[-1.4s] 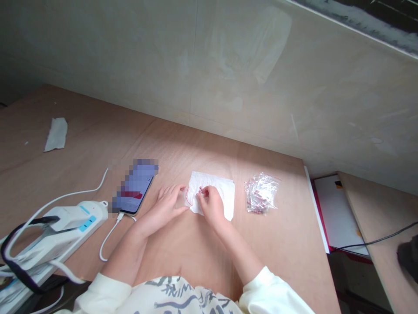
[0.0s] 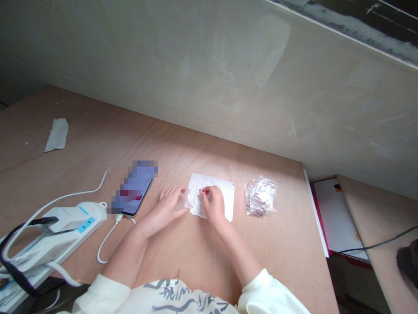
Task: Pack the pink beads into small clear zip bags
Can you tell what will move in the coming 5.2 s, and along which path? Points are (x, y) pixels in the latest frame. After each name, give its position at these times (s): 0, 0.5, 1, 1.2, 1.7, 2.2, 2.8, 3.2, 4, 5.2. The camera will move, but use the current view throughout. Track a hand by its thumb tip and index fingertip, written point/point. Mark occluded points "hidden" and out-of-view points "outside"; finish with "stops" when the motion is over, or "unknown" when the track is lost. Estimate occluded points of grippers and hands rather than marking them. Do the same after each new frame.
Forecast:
white paper tissue: (213, 195) (213, 195) (213, 195) (213, 195) (213, 195) (213, 195) (213, 195) (213, 195) (213, 195) (212, 207)
small clear zip bag: (185, 200) (184, 199) (189, 207) (194, 216) (212, 225) (209, 216) (210, 214) (205, 218) (261, 194) hidden
pink beads: (202, 193) hidden hidden hidden hidden hidden hidden (203, 230) hidden hidden
left hand: (189, 207)/(188, 193) (188, 207)/(187, 193) (191, 212)/(190, 195) (195, 214)/(194, 201) (207, 223)/(206, 226) (204, 212)/(204, 218) (209, 209)/(208, 215) (206, 205)/(206, 210) (189, 209)/(190, 211) (189, 205)/(189, 205)
right hand: (202, 192)/(200, 194) (204, 191)/(200, 191) (191, 214)/(189, 213) (206, 217)/(202, 217) (223, 223)/(223, 224) (218, 215)/(218, 219) (213, 210)/(216, 214) (210, 216)/(211, 219) (249, 202)/(250, 200) (240, 215)/(237, 217)

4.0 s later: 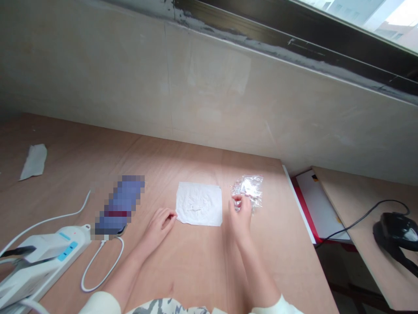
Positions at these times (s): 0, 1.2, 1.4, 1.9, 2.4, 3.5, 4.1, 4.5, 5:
white paper tissue: (199, 204) (199, 211) (196, 214) (199, 196) (198, 206) stops
left hand: (177, 217)/(178, 219) (174, 212)/(175, 212) (178, 193)/(178, 196) (178, 207)/(181, 201) (173, 221)/(175, 221) stops
right hand: (233, 202)/(234, 199) (224, 214)/(222, 217) (223, 195)/(222, 199) (219, 202)/(223, 200) (220, 211)/(221, 209) (225, 212)/(226, 221) (226, 216)/(228, 225) (232, 210)/(234, 221) (258, 193)/(255, 194)

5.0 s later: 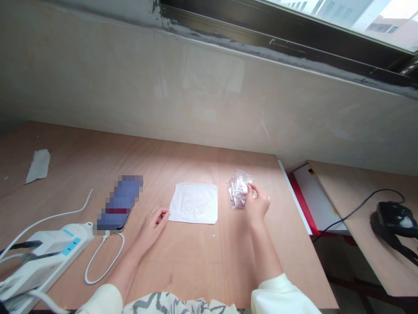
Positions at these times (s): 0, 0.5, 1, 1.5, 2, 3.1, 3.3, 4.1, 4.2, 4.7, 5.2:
small clear zip bag: (243, 185) (195, 216) (177, 227) (179, 213) (180, 209) (178, 201) (179, 201) (184, 200) stops
pink beads: hidden (207, 221) (200, 217) (193, 214) (187, 211) (184, 206) (185, 205) (190, 198) stops
left hand: (169, 214)/(170, 216) (184, 215)/(185, 217) (181, 224)/(174, 228) (177, 209)/(172, 215) (170, 206)/(172, 213) (171, 199)/(168, 204) (172, 198)/(168, 201) (181, 197)/(176, 203) (182, 197)/(178, 202) (185, 197)/(181, 202) (185, 198)/(182, 195)
right hand: (251, 186)/(248, 187) (209, 205)/(207, 208) (178, 217)/(180, 225) (185, 212)/(186, 215) (186, 204)/(184, 201) (191, 205)/(192, 208) (192, 205)/(192, 208) (193, 202)/(192, 206) stops

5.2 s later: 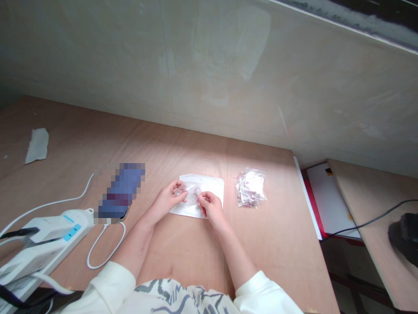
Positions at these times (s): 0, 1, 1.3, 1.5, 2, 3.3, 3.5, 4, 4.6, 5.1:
small clear zip bag: (190, 194) (188, 216) (187, 213) (189, 217) (188, 215) (190, 206) (190, 204) (190, 203) (188, 203) (186, 209)
left hand: (189, 192)/(186, 189) (184, 200)/(184, 204) (181, 200)/(181, 202) (180, 200)/(182, 202) (181, 199)/(181, 203) (189, 192)/(190, 198) (192, 192)/(192, 198) (189, 188)/(188, 195) (184, 185)/(183, 189) (187, 191)/(186, 196)
right hand: (198, 196)/(199, 199) (200, 203)/(200, 200) (201, 204)/(200, 207) (203, 202)/(201, 206) (200, 201)/(199, 205) (196, 192)/(196, 194) (194, 192)/(195, 194) (197, 190)/(199, 196) (191, 205)/(192, 212) (191, 208)/(193, 210)

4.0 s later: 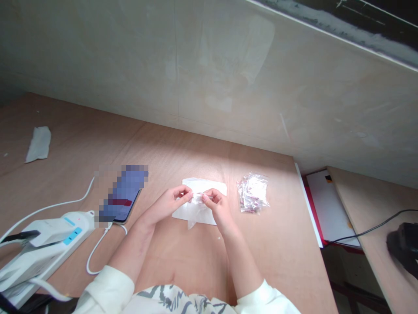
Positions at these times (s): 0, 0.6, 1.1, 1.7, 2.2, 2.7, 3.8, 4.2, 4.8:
small clear zip bag: (195, 208) (192, 208) (191, 214) (209, 161) stops
small clear zip bag: hidden hidden hidden hidden (255, 188) (204, 206) (194, 200) (187, 208) (183, 207)
left hand: (194, 193)/(194, 199) (190, 189)/(188, 194) (193, 196)/(191, 201) (170, 196)/(172, 199) (172, 197)/(172, 199) (197, 206)/(202, 206) (193, 201)/(189, 207) (177, 201)/(176, 211) (174, 207)/(173, 206)
right hand: (203, 195)/(205, 201) (196, 210)/(197, 218) (196, 213)/(198, 216) (218, 159)/(220, 157) (258, 192)/(253, 189) (215, 203)/(212, 205) (192, 202)/(190, 196) (192, 202)/(194, 195) (192, 207)/(195, 209)

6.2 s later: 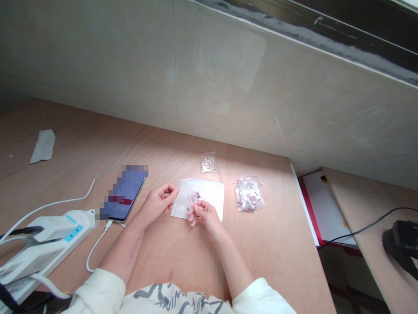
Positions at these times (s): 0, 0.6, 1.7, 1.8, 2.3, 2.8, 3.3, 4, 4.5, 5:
small clear zip bag: (186, 198) (194, 218) (190, 216) (192, 217) (192, 206) (207, 159) (209, 163) stops
small clear zip bag: hidden hidden hidden hidden hidden hidden hidden (222, 189) (197, 194) (186, 197)
left hand: (181, 191)/(176, 196) (193, 195)/(192, 201) (194, 197)/(193, 206) (194, 198)/(192, 208) (188, 188)/(189, 191) (174, 193)/(177, 195) (175, 194)/(178, 195) (189, 193)/(193, 185) (192, 205)/(191, 209) (181, 192)/(178, 197)
right hand: (193, 205)/(193, 208) (205, 199)/(206, 194) (198, 198)/(197, 199) (197, 198)/(197, 201) (195, 201)/(197, 207) (210, 159)/(211, 158) (223, 166)/(224, 165) (233, 193)/(226, 194) (204, 201)/(205, 200) (195, 198)/(196, 206)

